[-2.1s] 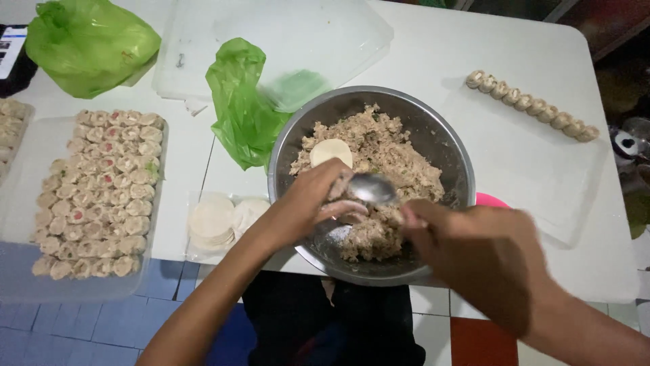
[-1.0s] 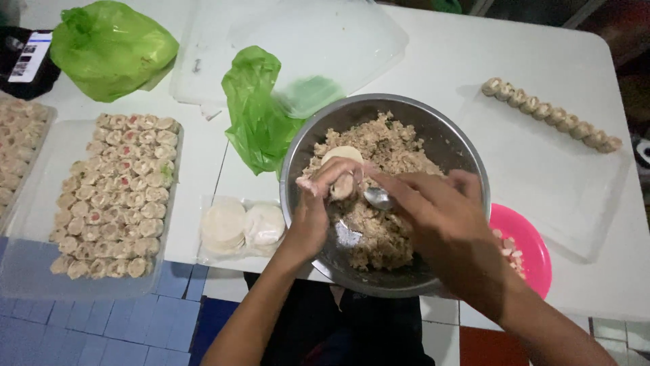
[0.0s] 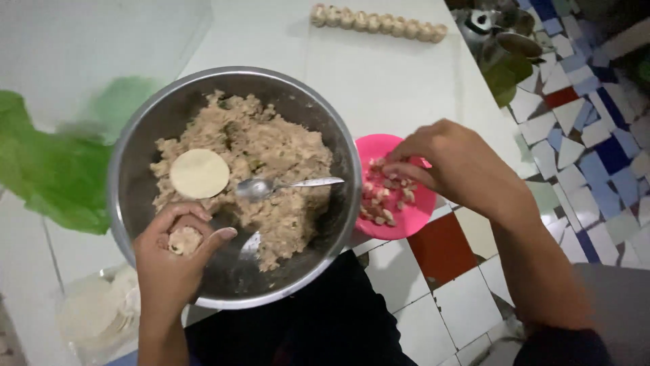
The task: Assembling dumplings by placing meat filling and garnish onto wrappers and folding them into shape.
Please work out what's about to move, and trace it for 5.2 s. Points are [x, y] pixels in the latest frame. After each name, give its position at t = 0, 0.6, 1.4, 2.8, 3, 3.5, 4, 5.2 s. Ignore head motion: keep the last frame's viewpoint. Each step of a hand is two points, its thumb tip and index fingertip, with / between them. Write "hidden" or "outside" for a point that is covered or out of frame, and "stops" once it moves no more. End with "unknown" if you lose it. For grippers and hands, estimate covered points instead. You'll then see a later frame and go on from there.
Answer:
open-topped meat dumpling: [184, 241] [189, 237] [203, 244] [208, 248] [232, 233] [231, 240] [224, 254] [211, 251]
small pink garnish slice: hidden hidden hidden [397, 168] [382, 171] [249, 249] [195, 275] hidden
left hand: [231, 228]/[211, 230] [232, 230]/[211, 242] [243, 238]/[228, 230] [252, 244]/[229, 249] [278, 239]/[254, 238] [270, 245]/[259, 215] [260, 247]/[245, 263] [248, 252]/[240, 235]
right hand: [386, 174]/[384, 167] [403, 186]/[397, 181] [399, 173]/[409, 183] [401, 169]/[400, 162] [389, 179]/[390, 165] [276, 255]/[260, 251] [221, 291]/[212, 275] [232, 260]/[223, 237]

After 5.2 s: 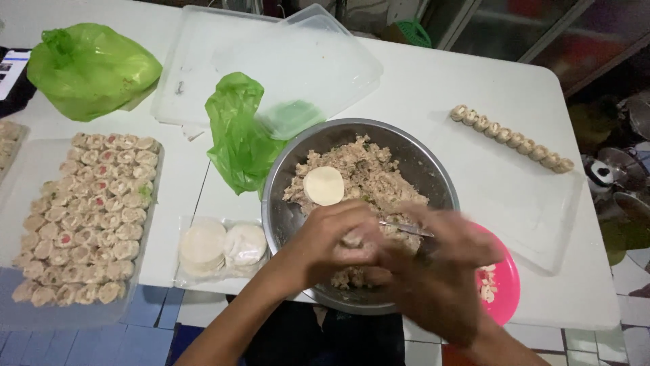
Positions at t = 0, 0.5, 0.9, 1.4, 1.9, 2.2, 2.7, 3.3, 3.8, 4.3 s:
open-topped meat dumpling: [353, 238] [348, 240] [336, 227] [347, 236] [342, 240] [339, 223] [342, 212] [335, 224] [488, 138] [459, 119]
small pink garnish slice: hidden hidden [334, 224] hidden hidden hidden [344, 211] hidden hidden hidden
left hand: [381, 252]/[378, 238] [382, 245]/[355, 254] [361, 237]/[362, 229] [373, 243]/[358, 245] [370, 251]/[357, 246] [364, 234]/[367, 223] [344, 238]/[346, 173] [286, 195]/[350, 150] [299, 212]/[311, 190] [302, 242]/[305, 210]
right hand: [368, 252]/[379, 231] [347, 285]/[357, 240] [358, 273]/[367, 236] [342, 265]/[356, 238] [341, 269]/[350, 243] [384, 241]/[389, 224] [334, 236]/[344, 197] [332, 245]/[329, 209] [481, 142]/[487, 129] [457, 125]/[462, 112]

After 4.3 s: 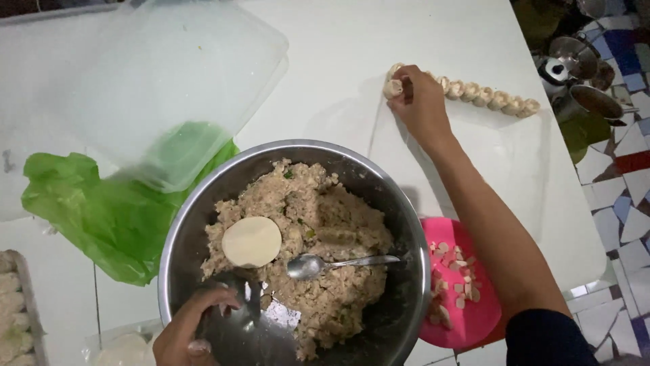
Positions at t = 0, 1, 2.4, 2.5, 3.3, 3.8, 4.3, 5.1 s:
metal spoon: [336, 264] [339, 291] [334, 285] [331, 290] [324, 296] [245, 318] [224, 317] [282, 327]
round dumpling wrapper: [252, 242] [265, 243] [198, 253] [202, 259] [183, 277] [154, 260] [150, 254] [220, 326]
left hand: [231, 362]/[230, 293] [260, 260]/[261, 258] [188, 255]/[189, 244] [200, 257]/[203, 247] [154, 280]/[185, 268] [109, 280]/[140, 249] [102, 277]/[127, 237] [187, 332]/[221, 291]
right hand: [392, 102]/[393, 84] [349, 287]/[372, 266] [350, 286]/[361, 275] [353, 293]/[360, 284] [338, 300]/[341, 289] [291, 361]/[280, 331] [261, 347]/[251, 318] [317, 336]/[303, 344]

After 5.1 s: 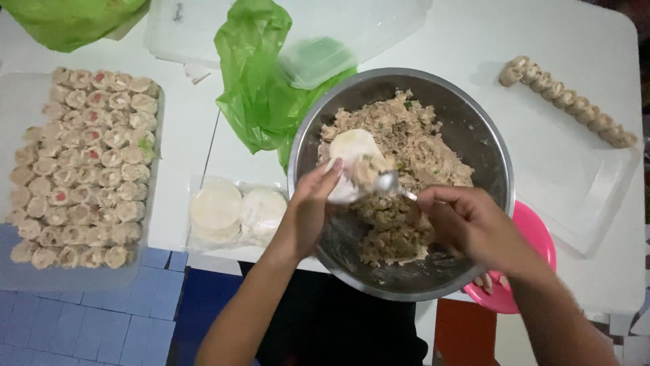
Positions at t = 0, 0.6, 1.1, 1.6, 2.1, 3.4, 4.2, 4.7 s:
metal spoon: [404, 192] [422, 205] [362, 214] [373, 232] [398, 230] [473, 209] [393, 238] [400, 250]
round dumpling wrapper: [343, 181] [330, 178] [300, 153] [297, 167] [349, 209] [411, 268] [336, 222] [331, 219]
scoop of meat filling: [366, 173] [336, 178] [302, 145] [297, 166] [352, 207] [412, 268] [363, 236] [334, 217]
left hand: [343, 159]/[341, 162] [327, 174]/[335, 163] [299, 160]/[297, 142] [277, 169]/[289, 150] [332, 197]/[351, 184] [458, 291]/[438, 252] [364, 250]/[356, 218] [349, 245]/[356, 212]
right hand: [426, 212]/[409, 217] [424, 224]/[426, 240] [381, 231]/[384, 231] [405, 255]/[396, 268] [421, 236]/[429, 262] [423, 276]/[456, 256] [415, 266]/[411, 256] [417, 273]/[425, 280]

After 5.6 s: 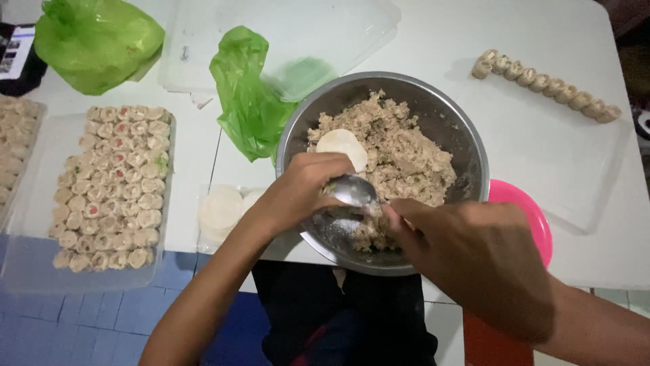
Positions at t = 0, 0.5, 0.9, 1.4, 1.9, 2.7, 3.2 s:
metal spoon: [376, 200] [374, 182] [369, 177] [382, 173] [371, 184] [380, 181] [388, 180]
round dumpling wrapper: [330, 189] [331, 174] [328, 171] [328, 166] [331, 174] [339, 170] [346, 167]
left hand: [361, 208]/[357, 183] [364, 198]/[354, 166] [362, 198]/[350, 167] [350, 182]/[351, 156] [360, 188]/[357, 170] [368, 189]/[354, 172] [374, 188]/[367, 159]
right hand: [394, 210]/[416, 225] [385, 199]/[412, 211] [380, 192]/[395, 193] [395, 189]/[398, 194] [390, 191]/[405, 195] [398, 190]/[412, 193] [410, 195]/[417, 186]

